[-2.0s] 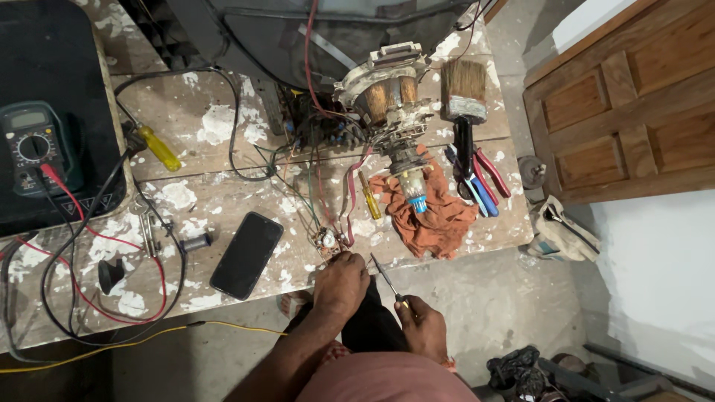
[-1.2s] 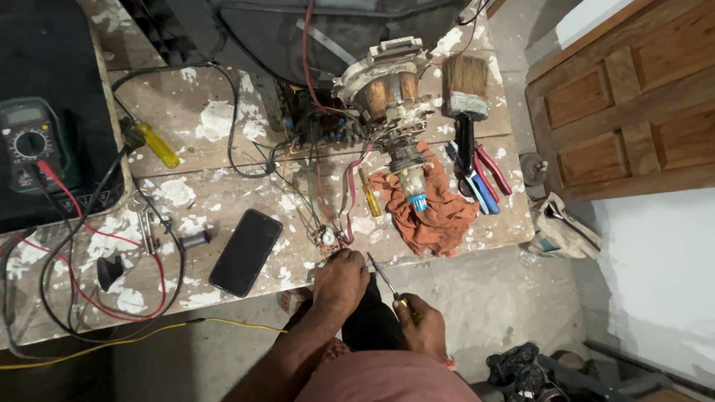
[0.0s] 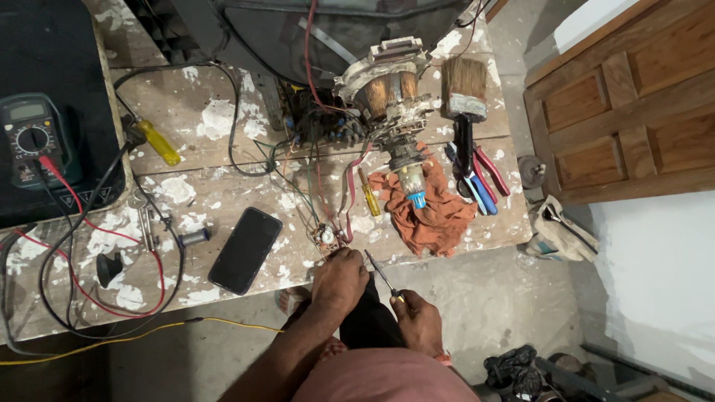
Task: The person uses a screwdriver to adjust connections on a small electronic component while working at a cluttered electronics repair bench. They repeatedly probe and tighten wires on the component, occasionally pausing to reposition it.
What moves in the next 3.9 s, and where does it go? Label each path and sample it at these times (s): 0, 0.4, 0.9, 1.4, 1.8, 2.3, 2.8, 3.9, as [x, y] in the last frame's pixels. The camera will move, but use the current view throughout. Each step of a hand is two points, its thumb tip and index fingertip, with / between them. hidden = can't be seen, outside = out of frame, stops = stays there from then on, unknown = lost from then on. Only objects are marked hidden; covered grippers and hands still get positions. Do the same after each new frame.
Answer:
yellow and black handled screwdriver-like tool: [392, 290] [399, 290] [394, 293] [394, 293] [394, 290] [393, 290] [401, 284] [267, 239]
thin colored wires: [306, 200] [306, 200] [306, 200] [306, 200] [306, 200] [306, 200] [306, 200] [280, 235]
left hand: [364, 271]/[357, 266] [365, 270]/[357, 266] [364, 269]/[357, 266] [365, 273]/[356, 267] [366, 273]/[356, 267] [360, 280]/[354, 276] [349, 272]/[345, 265] [205, 267]/[214, 258]
right hand: [395, 298]/[398, 295] [401, 301]/[405, 295] [396, 302]/[400, 298] [396, 301]/[400, 297] [396, 298]/[401, 295] [396, 299]/[399, 296] [403, 295]/[402, 289] [252, 293]/[251, 268]

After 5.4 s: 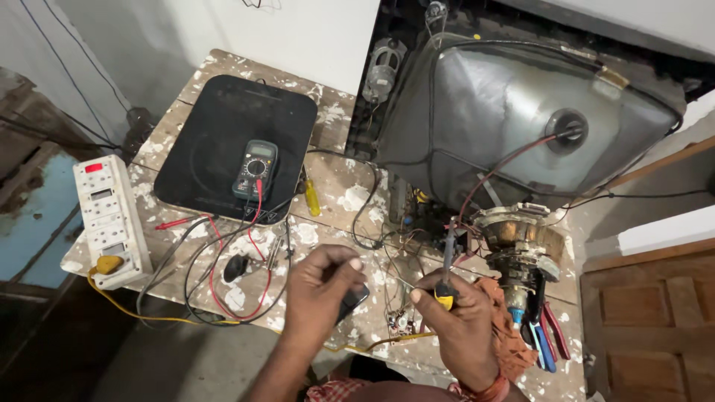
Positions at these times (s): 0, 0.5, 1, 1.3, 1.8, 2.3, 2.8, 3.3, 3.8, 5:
yellow and black handled screwdriver-like tool: [446, 278] [447, 282] [437, 279] [445, 278] [410, 275] [421, 298] [444, 349] [439, 352] [450, 353] [492, 326]
thin colored wires: [397, 279] [404, 288] [404, 286] [395, 283] [393, 282] [393, 299] [392, 272] [384, 289] hidden hidden
left hand: [353, 267]/[354, 259] [393, 291]/[393, 282] [404, 299]/[398, 282] [375, 306]/[372, 308] [383, 347]/[380, 347] [409, 264]/[414, 270] [414, 287]/[416, 292] [375, 309]/[376, 319] [422, 268]/[424, 253] [390, 238]/[389, 247]
right hand: [417, 294]/[418, 294] [416, 299]/[416, 294] [409, 300]/[409, 288] [417, 293]/[415, 283] [389, 299]/[395, 299] [399, 319]/[407, 315] [419, 360]/[430, 361] [435, 367]/[436, 350] [437, 353]/[440, 347] [479, 334]/[479, 328]

